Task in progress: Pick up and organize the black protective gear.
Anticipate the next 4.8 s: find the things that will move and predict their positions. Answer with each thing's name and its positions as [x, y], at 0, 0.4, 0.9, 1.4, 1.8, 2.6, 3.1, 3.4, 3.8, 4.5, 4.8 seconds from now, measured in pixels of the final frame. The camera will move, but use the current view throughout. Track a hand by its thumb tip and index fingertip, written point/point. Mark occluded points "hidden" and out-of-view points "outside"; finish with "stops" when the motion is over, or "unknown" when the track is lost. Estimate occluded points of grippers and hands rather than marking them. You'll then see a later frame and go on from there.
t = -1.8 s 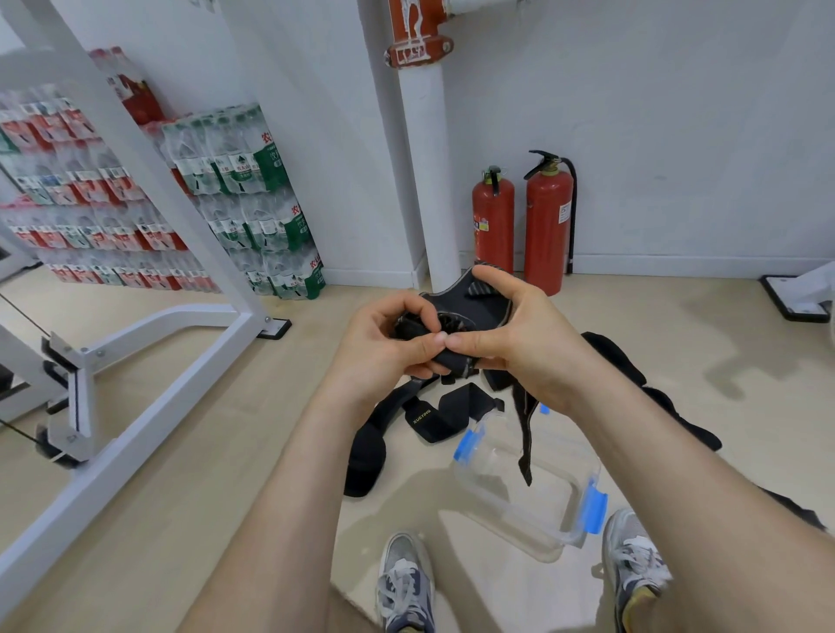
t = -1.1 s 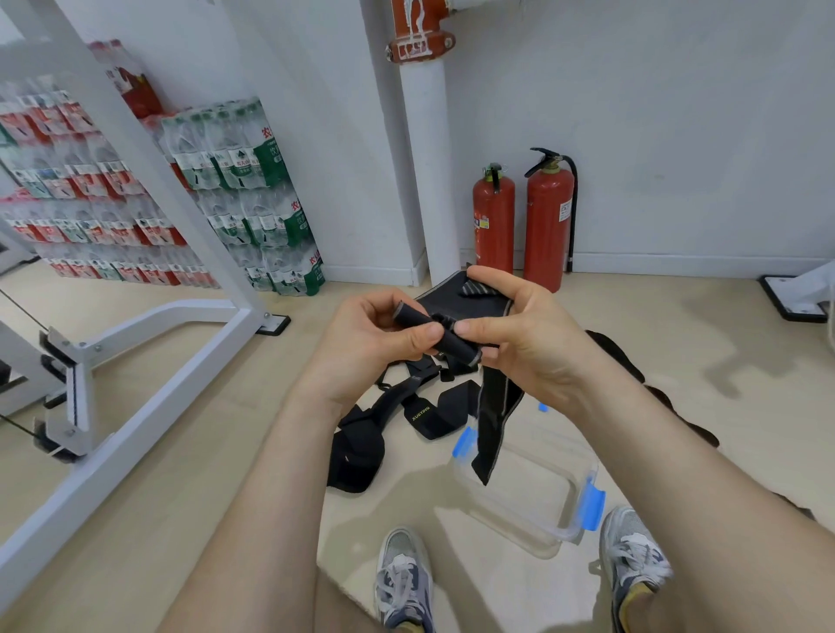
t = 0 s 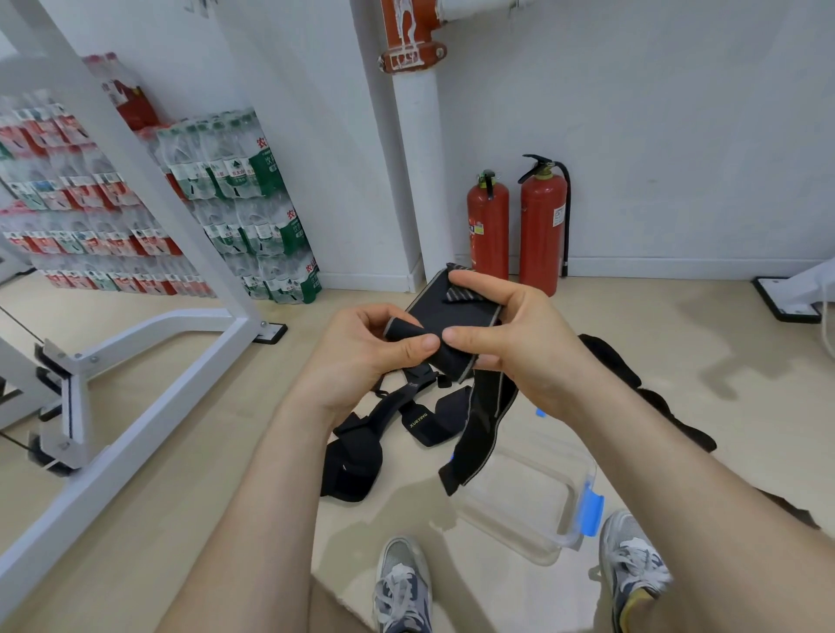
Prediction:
black wrist wrap with grey edging: [450, 333] [442, 332] [430, 331] [436, 337] [444, 351] [443, 379] [457, 348] [462, 340] [459, 332] [467, 341] [471, 329]
left hand: [448, 349]/[424, 339] [450, 343]/[431, 316] [437, 312]/[428, 311] [430, 297]/[442, 328] [444, 322]/[418, 321] [441, 337]/[450, 310] [428, 318]/[451, 291] [433, 383]/[449, 323] [451, 345]/[443, 321] [461, 313]/[457, 305] [469, 337]/[466, 302]
right hand: [445, 340]/[450, 277] [445, 347]/[440, 285] [440, 322]/[420, 289] [435, 327]/[416, 296] [442, 341]/[423, 304] [458, 396]/[415, 353] [470, 357]/[439, 310] [478, 330]/[447, 302] [472, 291]/[454, 306] [461, 313]/[452, 321] [475, 298]/[462, 302]

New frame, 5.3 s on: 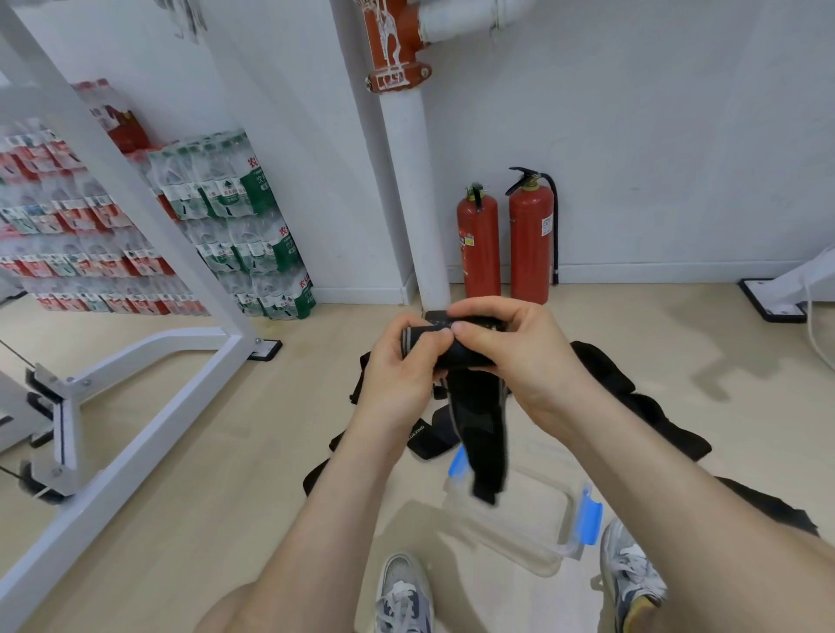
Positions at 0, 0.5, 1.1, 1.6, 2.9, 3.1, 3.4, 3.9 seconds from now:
black wrist wrap with grey edging: [457, 350] [489, 349] [461, 355] [459, 365] [484, 365] [466, 347] [484, 334] [478, 345]
left hand: [446, 331]/[448, 333] [495, 343]/[500, 329] [452, 331]/[454, 348] [443, 359]/[458, 350] [468, 330]/[480, 343] [438, 330]/[447, 338] [462, 351]/[475, 356] [457, 306]/[462, 309]
right hand: [456, 327]/[447, 315] [502, 322]/[478, 309] [456, 314]/[443, 326] [448, 328]/[448, 343] [479, 321]/[486, 346] [446, 311]/[479, 302] [460, 342]/[475, 294] [476, 352]/[482, 305]

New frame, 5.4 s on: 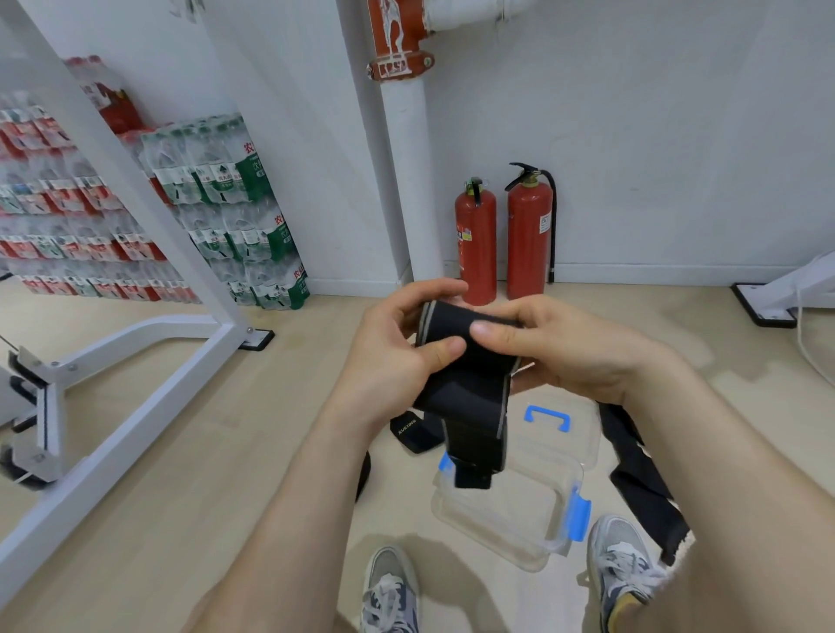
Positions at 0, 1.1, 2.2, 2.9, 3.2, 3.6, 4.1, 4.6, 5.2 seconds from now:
black wrist wrap with grey edging: [466, 352] [517, 331] [463, 351] stops
left hand: [466, 346]/[465, 281] [504, 433]/[514, 415] [454, 312]/[454, 300] [456, 332]/[457, 306] [465, 320]/[466, 313] [472, 327]/[465, 302] [467, 336]/[465, 302] [455, 332]/[456, 299] [459, 327]/[451, 303]
right hand: [466, 333]/[447, 332] [535, 281]/[531, 238] [456, 329]/[444, 304] [466, 315]/[449, 317] [465, 330]/[456, 304] [465, 333]/[452, 310] [467, 323]/[462, 309] [457, 328]/[455, 308] [461, 309]/[454, 313]

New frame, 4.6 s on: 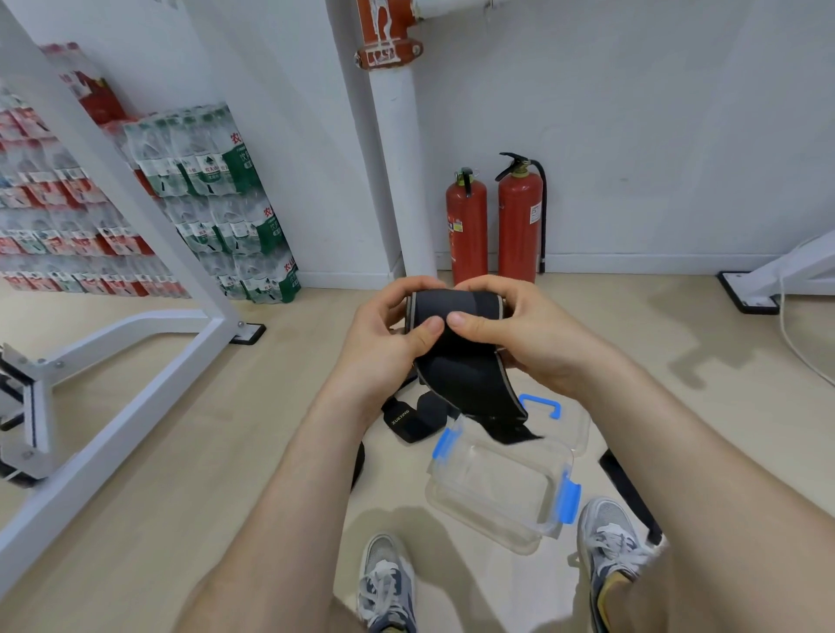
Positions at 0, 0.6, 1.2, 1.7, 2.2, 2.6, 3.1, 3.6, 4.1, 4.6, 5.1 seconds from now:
black wrist wrap with grey edging: [457, 339] [458, 337] [477, 300] [470, 317] [450, 346] [434, 346] [429, 352] [427, 349] [425, 322] [448, 319] [502, 394]
left hand: [445, 318]/[446, 285] [449, 313]/[441, 290] [467, 339]/[443, 319] [441, 353]/[462, 350] [411, 320]/[429, 322] [412, 306]/[423, 299] [413, 333]/[427, 327] [415, 316]/[412, 309] [418, 311]/[417, 296] [449, 321]/[442, 299] [526, 360]/[511, 391]
right hand: [448, 314]/[446, 295] [451, 295]/[445, 300] [472, 307]/[477, 271] [463, 321]/[460, 286] [455, 346]/[429, 319] [442, 360]/[424, 296] [457, 364]/[420, 325] [412, 334]/[445, 315] [409, 338]/[419, 303] [430, 350]/[442, 312] [514, 404]/[508, 416]

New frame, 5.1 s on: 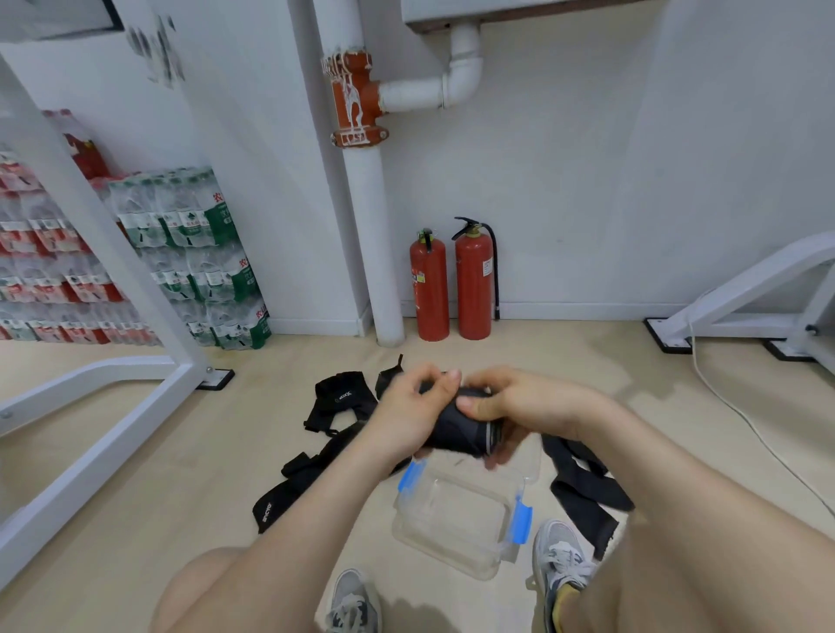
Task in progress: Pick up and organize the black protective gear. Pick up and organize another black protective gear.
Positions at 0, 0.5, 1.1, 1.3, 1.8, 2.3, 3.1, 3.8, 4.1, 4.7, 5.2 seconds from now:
black wrist wrap with grey edging: [459, 423] [456, 464] [482, 345] stops
black XUEYING wrist wrap: [388, 381] [388, 381] [388, 381] [388, 381] [388, 381] [403, 359] [432, 304] [336, 434] [374, 488] [403, 512] [423, 519]
black XUEYING wrist wrap: [442, 407] [442, 407] [442, 407] [442, 407] [438, 406] [449, 384] [468, 315] [440, 422] [424, 471] [458, 496] [468, 423]
left hand: [462, 375]/[453, 399] [474, 418]/[468, 432] [459, 427]/[461, 437] [446, 435]/[447, 443] [409, 414]/[401, 407] [402, 357]/[399, 347] [427, 300]/[429, 307] [334, 450]/[338, 439] [370, 474]/[372, 460] [401, 491]/[414, 471] [414, 473]/[422, 469]
right hand: [454, 409]/[451, 419] [543, 433]/[538, 443] [491, 421]/[486, 411] [461, 427]/[459, 410] [430, 424]/[425, 415] [447, 364]/[440, 354] [438, 320]/[435, 297] [407, 382]/[402, 375] [422, 424]/[405, 440] [459, 450]/[445, 455] [449, 420]/[436, 404]

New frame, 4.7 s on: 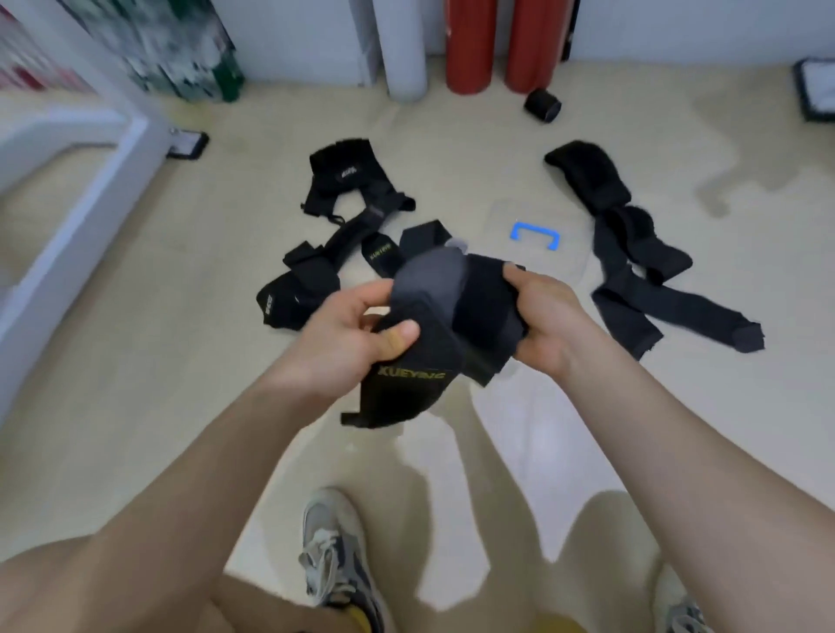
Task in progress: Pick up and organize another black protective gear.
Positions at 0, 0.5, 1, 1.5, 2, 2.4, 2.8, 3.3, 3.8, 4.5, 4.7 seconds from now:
black XUEYING wrist wrap: [415, 352] [446, 382] [422, 380] [512, 203] [457, 223] [454, 249] [461, 234] [451, 240] [453, 216] [375, 57] [367, 78]
black XUEYING wrist wrap: [488, 313] [543, 256] [559, 209] [598, 72] [541, 172] [528, 228] [538, 221] [515, 220] [485, 224] [433, 281] [472, 290]
left hand: [414, 327]/[433, 300] [433, 339]/[451, 336] unknown
right hand: [501, 265]/[479, 269] [516, 232]/[488, 196] [631, 73]/[609, 22] outside outside outside outside [482, 47]/outside [449, 99]/[431, 78] [435, 191]/[415, 137] [462, 210]/[440, 175]

